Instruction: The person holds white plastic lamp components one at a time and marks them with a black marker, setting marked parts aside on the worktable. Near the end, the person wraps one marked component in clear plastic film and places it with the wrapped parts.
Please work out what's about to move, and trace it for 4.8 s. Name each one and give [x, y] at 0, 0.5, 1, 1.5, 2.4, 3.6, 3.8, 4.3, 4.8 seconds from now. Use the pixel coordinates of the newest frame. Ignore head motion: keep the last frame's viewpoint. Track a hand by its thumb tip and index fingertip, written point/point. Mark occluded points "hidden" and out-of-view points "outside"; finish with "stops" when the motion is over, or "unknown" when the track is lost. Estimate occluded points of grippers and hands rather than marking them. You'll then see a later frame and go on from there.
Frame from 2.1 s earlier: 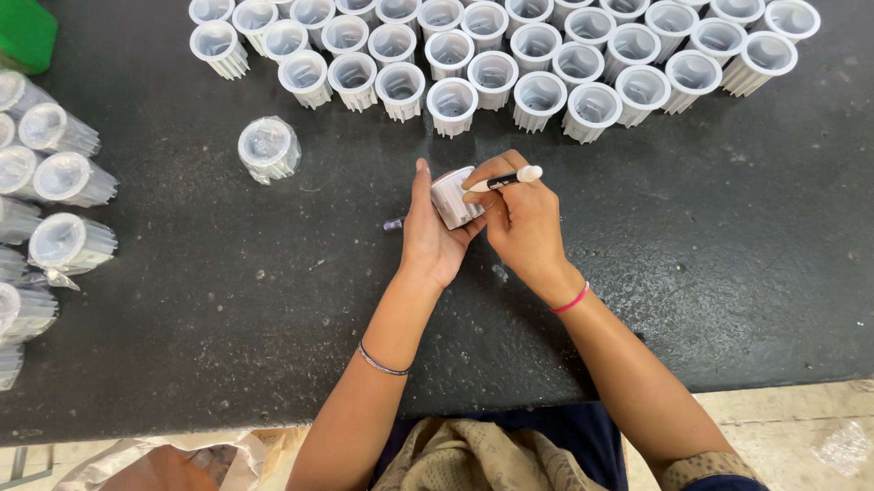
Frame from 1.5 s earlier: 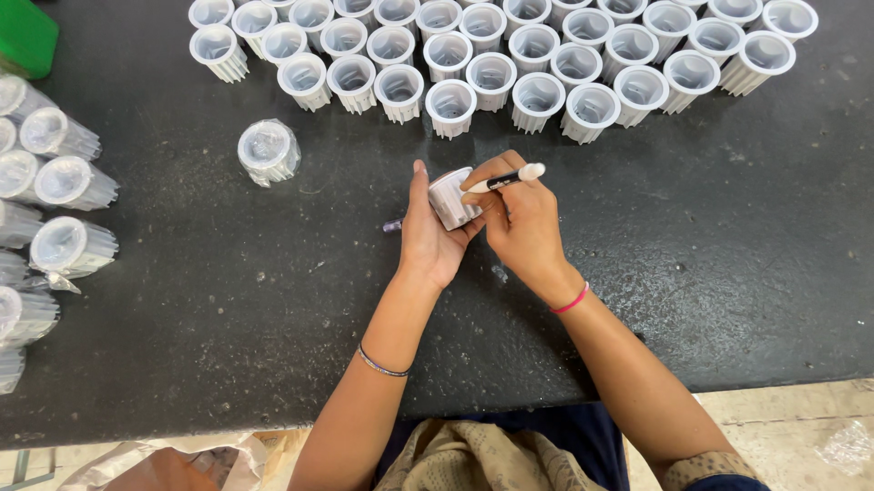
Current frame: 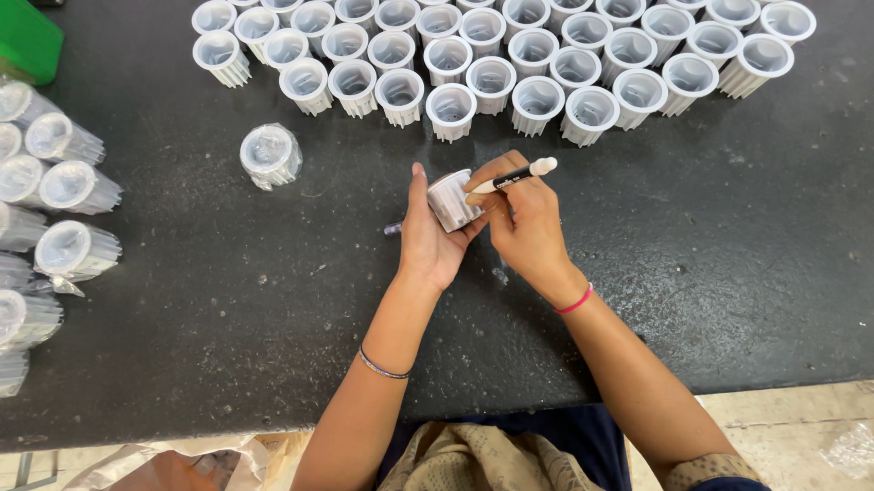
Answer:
white ribbed plastic lamp component: [453, 200] [453, 193] [449, 202] [449, 204] [442, 213] [422, 222] [412, 223] [388, 224] [374, 229]
black and white marker pen: [511, 177] [500, 176] [500, 184] [499, 186] [487, 201] [463, 215] [455, 214] [410, 223] [438, 193]
left hand: [413, 170]/[462, 176] [414, 162]/[461, 167] [409, 169]/[458, 174] [409, 173]/[458, 178] [401, 182]/[451, 186] [379, 192]/[429, 195] [368, 193]/[420, 195] [345, 195]/[395, 198] [327, 198]/[383, 203]
right hand: [488, 196]/[477, 186] [483, 187]/[471, 182] [481, 198]/[467, 191] [478, 201]/[466, 195] [471, 211]/[456, 206] [446, 224]/[431, 219] [435, 223]/[420, 218] [406, 232]/[384, 220] [396, 210]/[396, 205]

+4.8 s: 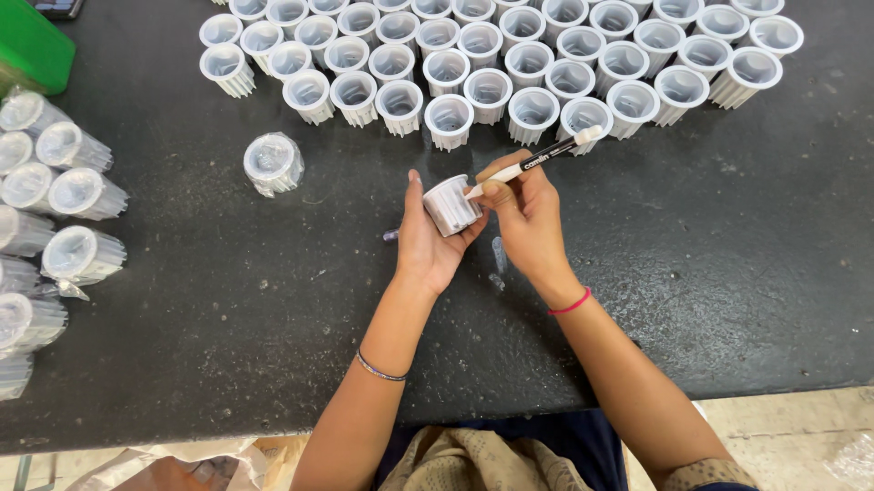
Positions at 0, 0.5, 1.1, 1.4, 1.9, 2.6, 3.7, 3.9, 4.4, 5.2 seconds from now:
white ribbed plastic lamp component: [452, 206] [452, 214] [465, 214] [441, 213] [451, 209] [465, 203] [495, 330] [478, 360] [443, 339] [326, 410]
black and white marker pen: [533, 162] [537, 189] [530, 211] [472, 211] [542, 172] [596, 164] [750, 442] outside hidden outside
left hand: [408, 174]/[460, 181] [408, 191]/[459, 194] [426, 193]/[472, 195] [388, 192]/[434, 192] [401, 187]/[448, 191] [436, 182]/[463, 182] [505, 447]/[537, 410] outside outside outside
right hand: [488, 180]/[488, 176] [489, 207]/[489, 201] [505, 226]/[490, 214] [456, 220]/[437, 212] [503, 182]/[500, 178] [568, 167]/[556, 164] [696, 437]/[673, 423] outside unknown

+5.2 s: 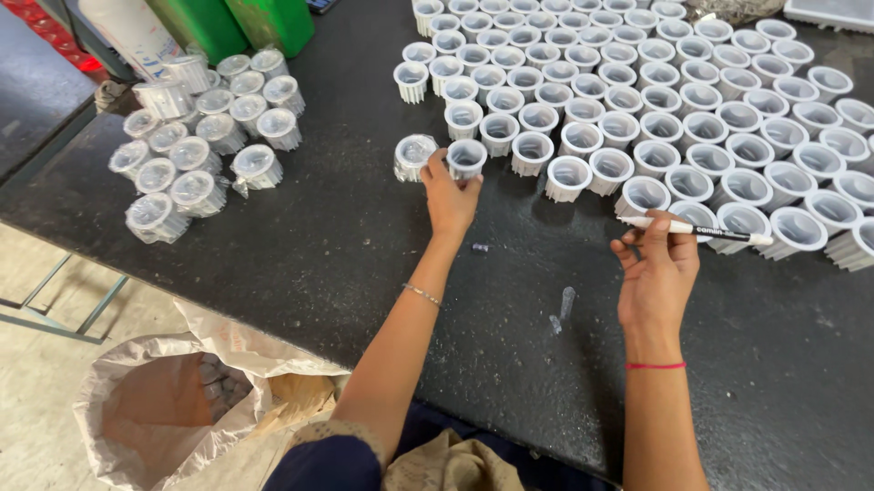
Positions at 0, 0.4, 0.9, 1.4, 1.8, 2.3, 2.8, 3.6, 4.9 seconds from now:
white ribbed plastic lamp component: [466, 161] [492, 104] stops
black and white marker pen: [694, 229] [674, 182] [730, 140] [685, 150] [660, 118] [684, 118] outside outside outside
small translucent purple marker cap: [479, 247] [479, 247] [479, 247] [607, 163] [590, 134] [610, 138] [638, 120] [612, 121] [617, 111]
left hand: [481, 178]/[447, 150] [447, 153]/[414, 127] [559, 151]/[558, 130] [580, 163]/[575, 162] [562, 149]/[560, 135] [578, 163]/[574, 141] [603, 144]/[594, 125] [584, 140]/[576, 136] [586, 132]/[580, 133]
right hand: [662, 218]/[650, 214] [644, 175]/[636, 174] [709, 137]/[693, 137] [657, 148]/[648, 147] [640, 117]/[625, 123] [658, 115]/[648, 117] outside outside outside

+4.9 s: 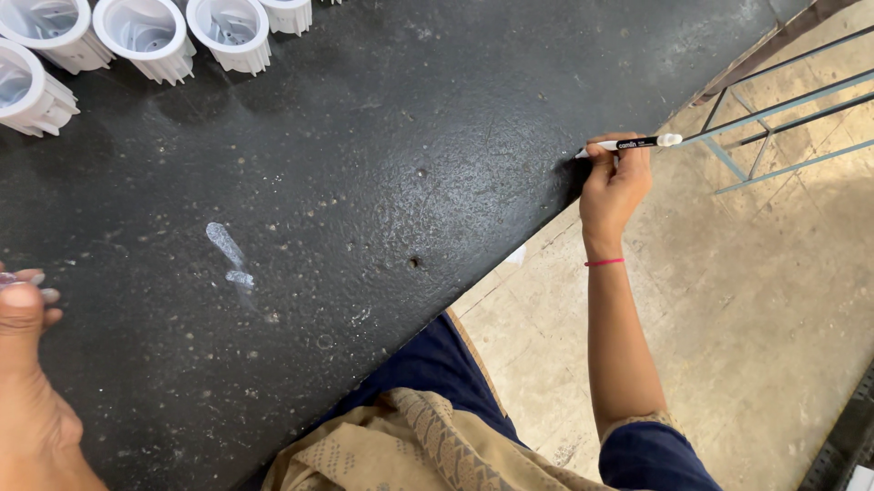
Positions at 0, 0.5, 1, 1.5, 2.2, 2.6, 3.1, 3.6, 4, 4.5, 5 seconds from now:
black and white marker pen: [625, 145] [631, 145] [654, 133] [285, 112] [222, 110] [216, 117] [210, 95] [190, 83] [180, 96] [165, 110] [168, 107]
small translucent purple marker cap: [11, 278] [5, 289] [38, 298] [122, 253] [118, 254] [108, 256] [90, 258] [90, 258] [90, 258] [90, 258] hidden
left hand: [31, 288]/[26, 290] [23, 296]/[22, 298] [62, 305]/[5, 289] [144, 259]/[122, 234] [153, 246]/[126, 229] [148, 250]/[120, 229] outside outside outside outside outside/[47, 196]
right hand: [606, 147]/[599, 146] [606, 147]/[603, 147] [632, 129]/[616, 123] [240, 155]/[232, 142] [181, 156]/[179, 147] [178, 165]/[172, 156] [168, 140]/[164, 132] [142, 130]/[139, 115] [132, 147]/[129, 129] [121, 165]/[118, 147] [113, 166]/[110, 143]

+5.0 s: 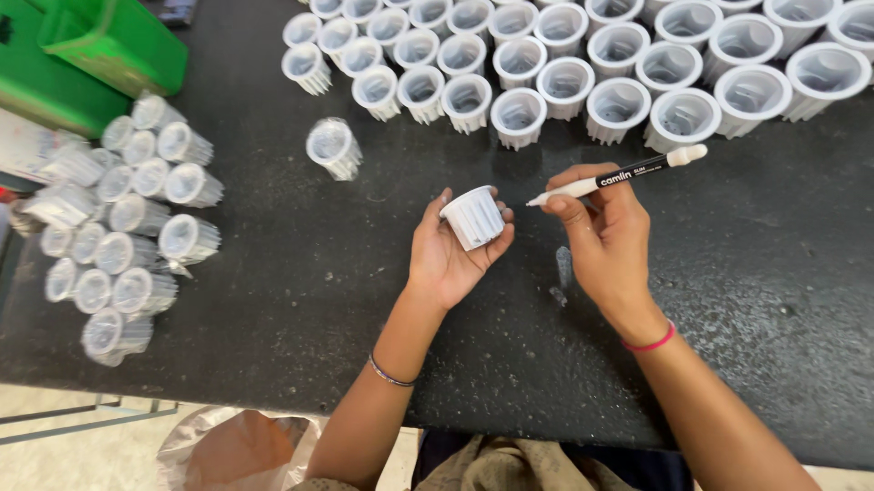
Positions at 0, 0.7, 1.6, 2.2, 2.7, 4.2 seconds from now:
white ribbed plastic lamp component: [472, 218] [484, 234] [477, 237] [477, 236] [476, 227] [474, 209]
black and white marker pen: [616, 177] [542, 200] [520, 216] [520, 224] [516, 220] [519, 198]
left hand: [445, 191]/[491, 191] [449, 204]/[502, 209] [442, 206]/[497, 211] [443, 207]/[496, 211] [442, 201]/[494, 205] [440, 190]/[493, 192]
right hand: [554, 198]/[561, 183] [508, 229]/[507, 218] [504, 236]/[500, 233] [515, 236]/[496, 225] [511, 231]/[493, 219] [505, 213]/[495, 204]

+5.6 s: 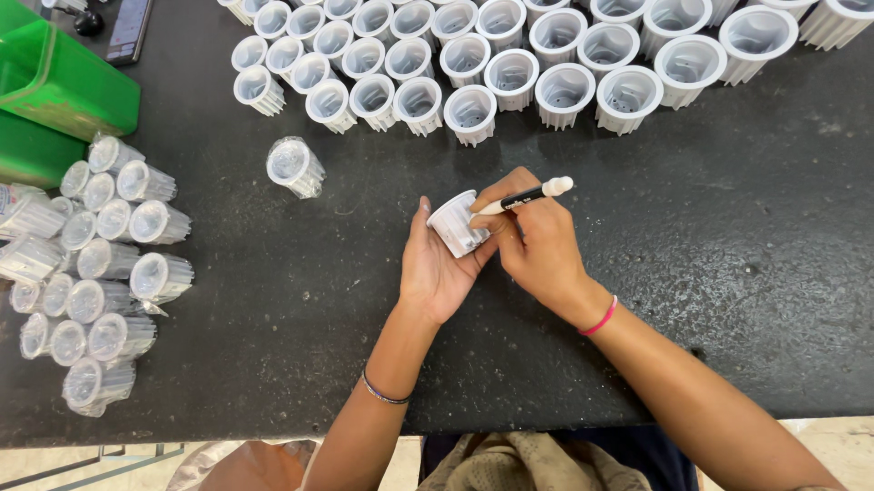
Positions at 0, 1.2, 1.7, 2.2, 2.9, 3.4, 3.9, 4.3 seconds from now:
white ribbed plastic lamp component: [459, 224] [459, 214] [464, 210] [463, 208] [469, 204] [472, 204] stops
black and white marker pen: [522, 199] [525, 189] [535, 176] [529, 183] [542, 177] [548, 175] [533, 187] [536, 182]
left hand: [420, 201]/[472, 197] [422, 192]/[471, 189] [426, 188]/[477, 185] [426, 183]/[477, 179] [432, 182]/[482, 180] [435, 180]/[485, 178] stops
right hand: [490, 218]/[481, 212] [493, 206]/[483, 200] [497, 197]/[489, 193] [502, 200]/[489, 193] [508, 196]/[498, 190] [512, 192]/[503, 187] [519, 200]/[500, 187] [521, 198]/[500, 185]

